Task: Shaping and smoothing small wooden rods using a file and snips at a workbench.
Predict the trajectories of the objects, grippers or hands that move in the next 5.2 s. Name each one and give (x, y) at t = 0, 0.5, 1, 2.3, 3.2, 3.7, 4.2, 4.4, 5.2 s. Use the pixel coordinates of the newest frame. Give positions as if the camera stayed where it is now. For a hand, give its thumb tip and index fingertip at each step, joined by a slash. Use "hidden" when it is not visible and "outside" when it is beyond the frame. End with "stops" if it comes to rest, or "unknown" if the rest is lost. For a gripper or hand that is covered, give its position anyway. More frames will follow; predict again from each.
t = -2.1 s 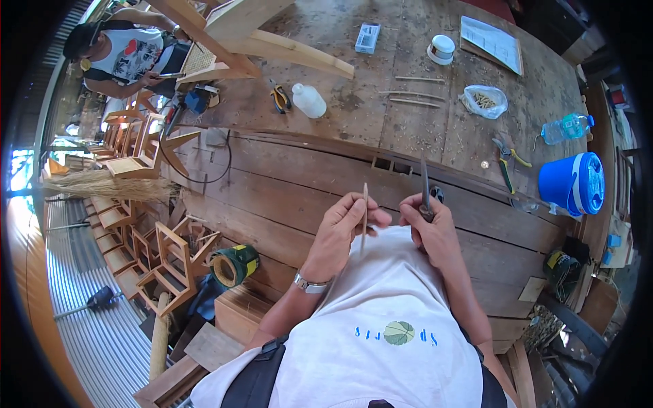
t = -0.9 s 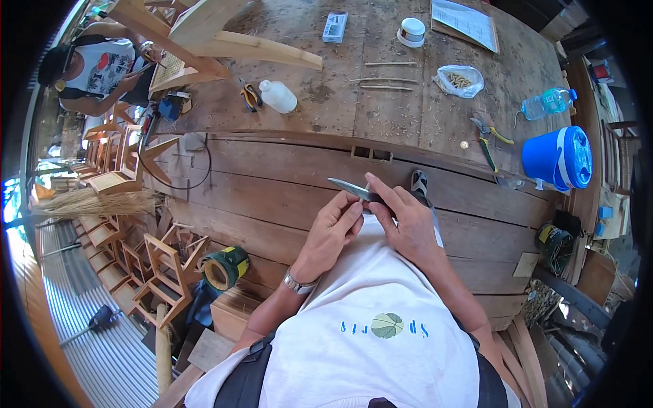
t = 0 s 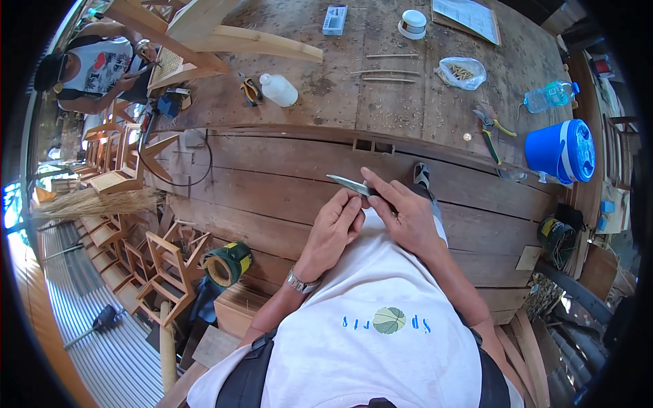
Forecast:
knife with wrapped handle: (367, 191) (369, 185) (363, 186) (361, 193) (348, 187) (348, 197) stops
thin wooden rod: (362, 199) (355, 197) (356, 197) (354, 198) (342, 196) (345, 202) stops
left hand: (358, 198)/(368, 204) (352, 197)/(362, 210) (355, 203)/(362, 218) (350, 196)/(360, 212) (342, 198)/(348, 210) (338, 200)/(349, 215) stops
right hand: (373, 201)/(366, 171) (377, 197)/(373, 169) (381, 186)/(374, 162) (370, 201)/(362, 169) (357, 196)/(343, 170) (356, 205)/(345, 174) (361, 203)/(352, 174) (357, 208)/(345, 179) (358, 207)/(346, 176)

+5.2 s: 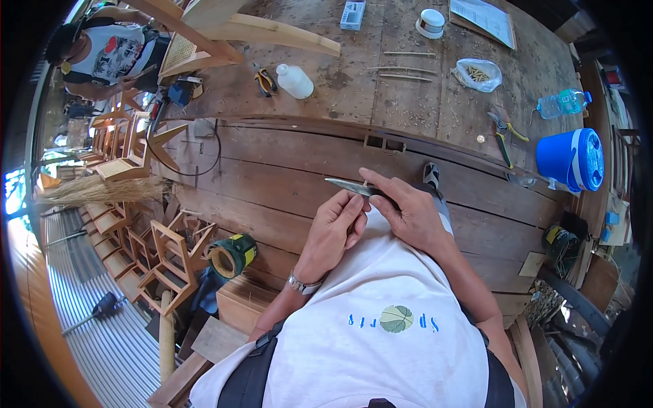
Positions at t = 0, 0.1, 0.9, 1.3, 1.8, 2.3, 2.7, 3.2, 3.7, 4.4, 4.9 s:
knife with wrapped handle: (367, 191) (367, 189) (365, 190) (361, 194) (365, 195) (367, 196) (387, 167) (380, 165) (435, 165) (443, 103) (452, 108)
thin wooden rod: (363, 196) (364, 195) (361, 199) (358, 201) (357, 200) (360, 201) (366, 212) (358, 207) (371, 185) (432, 107) (456, 85)
left hand: (357, 196)/(367, 210) (358, 196)/(368, 211) (355, 194)/(365, 207) (353, 199)/(360, 209) (351, 198)/(361, 209) (352, 198)/(365, 210) (362, 212)/(369, 225) (354, 211)/(358, 222) (366, 182)/(367, 203) (432, 106)/(430, 118) (458, 86)/(455, 90)
right hand: (374, 203)/(364, 170) (376, 201)/(365, 171) (372, 201)/(362, 173) (374, 201)/(366, 170) (374, 204)/(366, 176) (373, 207)/(366, 175) (393, 183)/(389, 156) (382, 190)/(377, 165) (428, 170)/(434, 158) (445, 120)/(447, 99) (495, 156)/(506, 129)

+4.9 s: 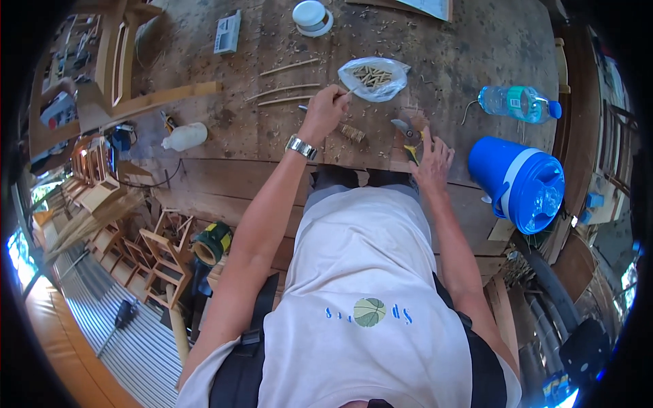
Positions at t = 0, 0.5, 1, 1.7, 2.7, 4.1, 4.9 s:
yellow and green snips: (414, 142) (387, 125) (383, 116) (385, 111) (377, 119) (387, 113) (382, 142)
thin wooden rod: (346, 95) (359, 79) (361, 79) (363, 78) (355, 86) (363, 79) hidden
left hand: (346, 97)/(345, 100) (359, 81)/(357, 76) (361, 81)/(361, 76) (359, 82)/(361, 77) (353, 83)/(351, 79) (358, 78)/(363, 79) (292, 103)/(290, 98)
right hand: (413, 162)/(429, 129) (379, 135)/(382, 131) (375, 122)/(377, 126) (379, 116)/(378, 121) (368, 125)/(365, 118) (379, 115)/(371, 109) (380, 157)/(377, 141)

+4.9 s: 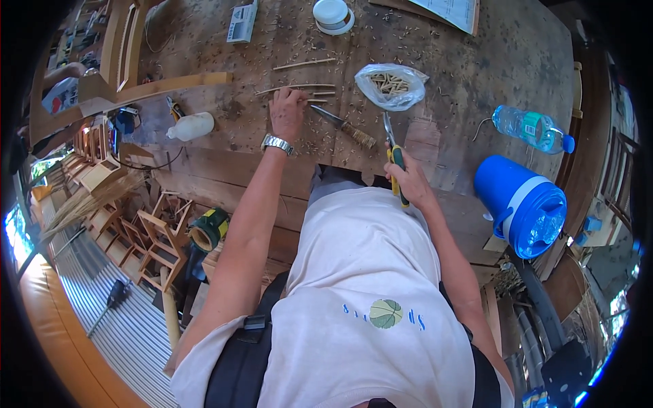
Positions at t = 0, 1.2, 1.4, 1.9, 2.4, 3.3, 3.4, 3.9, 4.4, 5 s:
yellow and green snips: (394, 153) (396, 122) (397, 122) (399, 122) (406, 124) (401, 140) (402, 139) (422, 126) (398, 128) (398, 125)
thin wooden rod: (304, 101) (382, 84) (383, 84) (384, 85) (383, 87) (372, 136) (372, 139) (384, 99) (383, 89) (382, 87)
left hand: (304, 101)/(303, 96) (377, 87)/(378, 81) (379, 87)/(380, 80) (382, 87)/(382, 82) (381, 89)/(383, 83) (363, 128)/(363, 126) (364, 129)/(361, 129) (372, 108)/(377, 105) (381, 89)/(380, 86) (383, 89)/(380, 84)
right hand: (389, 166)/(387, 149) (388, 130)/(384, 122) (390, 129)/(385, 120) (393, 127)/(389, 126) (399, 127)/(391, 119) (389, 145)/(390, 131) (389, 150)/(387, 134) (407, 126)/(407, 116) (386, 134)/(387, 124) (389, 132)/(387, 121)

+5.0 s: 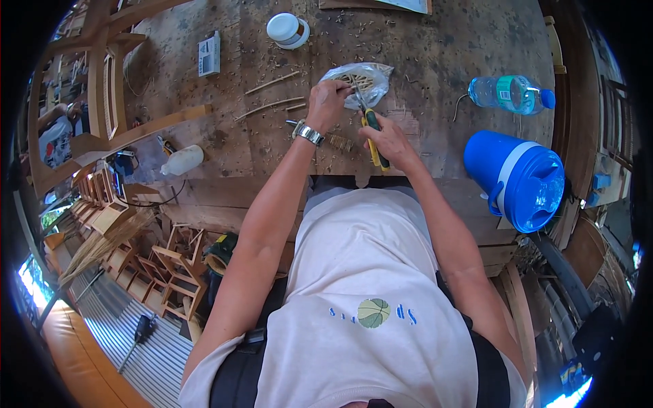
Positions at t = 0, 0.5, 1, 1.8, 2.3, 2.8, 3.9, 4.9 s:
knife with wrapped handle: (329, 138) (329, 138) (329, 138) (307, 137) (226, 242) (174, 314) (185, 320) (179, 332)
yellow and green snips: (369, 122) (371, 118) (416, 138) (416, 131) stops
thin wooden rod: (346, 89) (345, 87) (328, 122) (300, 185) (259, 235) (228, 265) (224, 281) (222, 283)
left hand: (350, 90)/(347, 86) (349, 85)/(347, 82) (311, 112)/(310, 109) (298, 187)/(308, 188) (260, 236)/(269, 237) (227, 268)/(235, 269) (224, 283)/(231, 287) (219, 284)/(228, 287)
right hand: (362, 131)/(360, 121) (364, 126)/(360, 117) (401, 155)/(417, 130) (331, 142)/(328, 124) (283, 209)/(282, 192) (233, 269)/(217, 252) (232, 276)/(217, 264) (228, 283)/(212, 271)

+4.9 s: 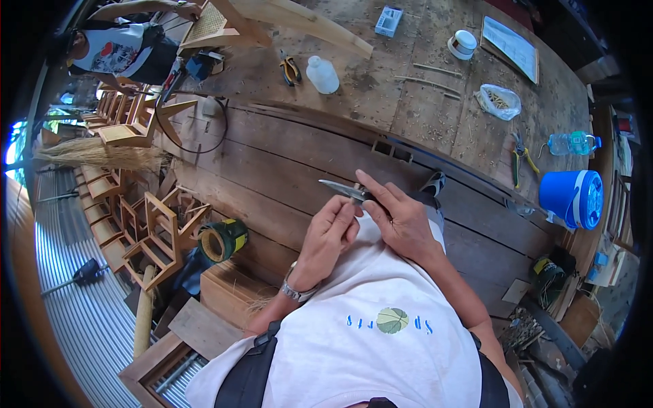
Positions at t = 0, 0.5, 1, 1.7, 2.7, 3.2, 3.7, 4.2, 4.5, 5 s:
knife with wrapped handle: (360, 195) (359, 189) (363, 195) (363, 197) (388, 168) (361, 194) (360, 202) (391, 169) (404, 170) (371, 180)
thin wooden rod: (353, 203) (353, 203) (360, 202) (361, 204) (352, 205) (357, 204) (355, 208) (366, 221) (348, 217) (351, 200)
left hand: (347, 204)/(357, 214) (351, 206)/(359, 218) (356, 205)/(364, 216) (358, 204)/(365, 218) (354, 212)/(361, 224) (351, 203)/(359, 218) (350, 206)/(361, 221) (352, 217)/(358, 236) (344, 204)/(359, 216) (351, 188)/(359, 194)
right hand: (369, 204)/(363, 172) (372, 196)/(361, 170) (371, 205)/(364, 175) (369, 206)/(362, 175) (391, 182)/(390, 152) (368, 205)/(360, 176) (370, 209)/(363, 177) (389, 186)/(385, 159) (394, 180)/(394, 164) (376, 193)/(374, 157)

